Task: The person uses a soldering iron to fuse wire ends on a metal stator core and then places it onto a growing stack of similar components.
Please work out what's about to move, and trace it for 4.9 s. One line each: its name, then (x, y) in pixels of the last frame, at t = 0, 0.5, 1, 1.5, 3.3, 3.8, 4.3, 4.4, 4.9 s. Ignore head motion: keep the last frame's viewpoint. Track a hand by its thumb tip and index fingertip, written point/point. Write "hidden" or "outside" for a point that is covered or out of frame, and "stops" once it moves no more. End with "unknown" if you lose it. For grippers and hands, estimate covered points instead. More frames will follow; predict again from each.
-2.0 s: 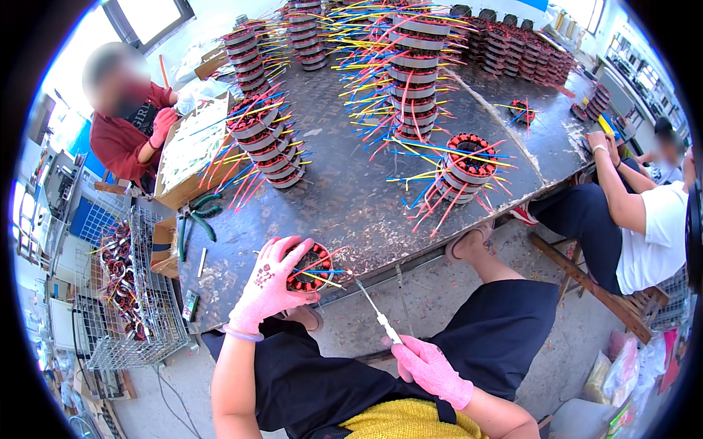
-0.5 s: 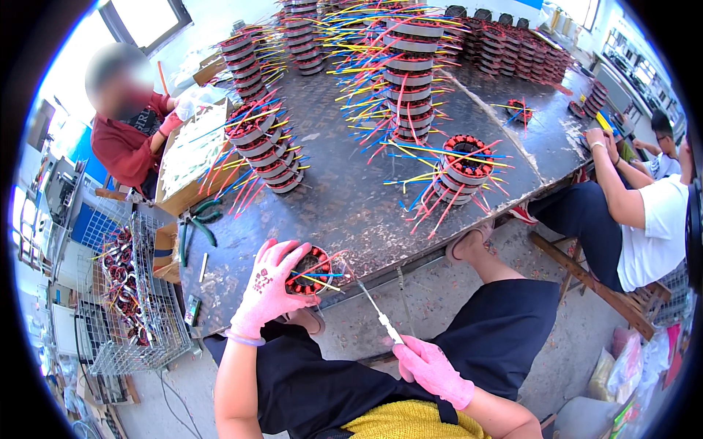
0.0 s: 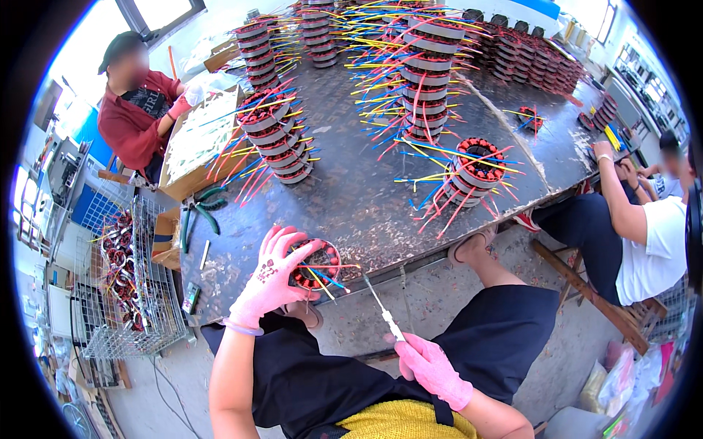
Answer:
white-handled soldering torch: (387, 316) (388, 317) (390, 317) (388, 317) (386, 316) (385, 315) (385, 316) (387, 315) (418, 304)
stator core with colored wires: (314, 264) (316, 264) (317, 263) hidden hidden (312, 264) (312, 264) (314, 264) (288, 245)
right hand: (398, 346)/(385, 339) (399, 346)/(386, 340) (402, 346)/(388, 340) (399, 345)/(386, 340) (398, 345)/(385, 341) (397, 345)/(384, 339) (397, 344)/(382, 340) (398, 344)/(384, 340) (426, 335)/(413, 332)

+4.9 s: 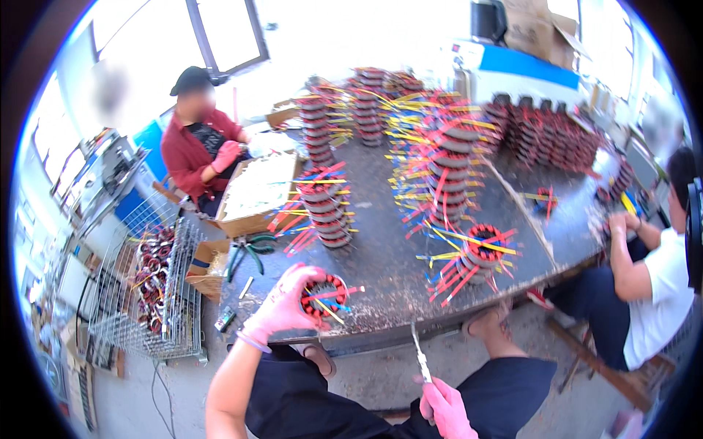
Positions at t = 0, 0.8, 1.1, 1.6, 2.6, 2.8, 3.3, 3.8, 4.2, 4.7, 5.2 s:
white-handled soldering torch: (422, 359) (439, 347) (438, 352) (496, 341) (407, 356) (397, 367) (396, 373) (404, 366) (401, 371) (397, 373) (390, 375)
stator core with colored wires: (323, 295) (317, 175) (318, 177) (320, 172) stops
stator core with colored wires: (484, 244) (484, 244) (484, 244) (485, 244) (347, 301) (342, 306) stops
left hand: (327, 326)/(323, 276) (327, 192)/(315, 157) (325, 195)/(315, 156) (475, 268)/(476, 217) (359, 327)/(349, 279) (345, 331)/(340, 282) (345, 332)/(341, 284) (366, 311)/(345, 279) (357, 324)/(338, 281) (351, 334)/(337, 280) (340, 333)/(335, 283)
right hand: (424, 385)/(414, 382) (445, 374)/(437, 388) (445, 378)/(437, 394) (493, 372)/(481, 390) (413, 383)/(401, 376) (402, 391)/(393, 387) (404, 395)/(396, 392) (410, 391)/(400, 387) (409, 393)/(399, 391) (404, 395)/(395, 393) (397, 398)/(388, 394)

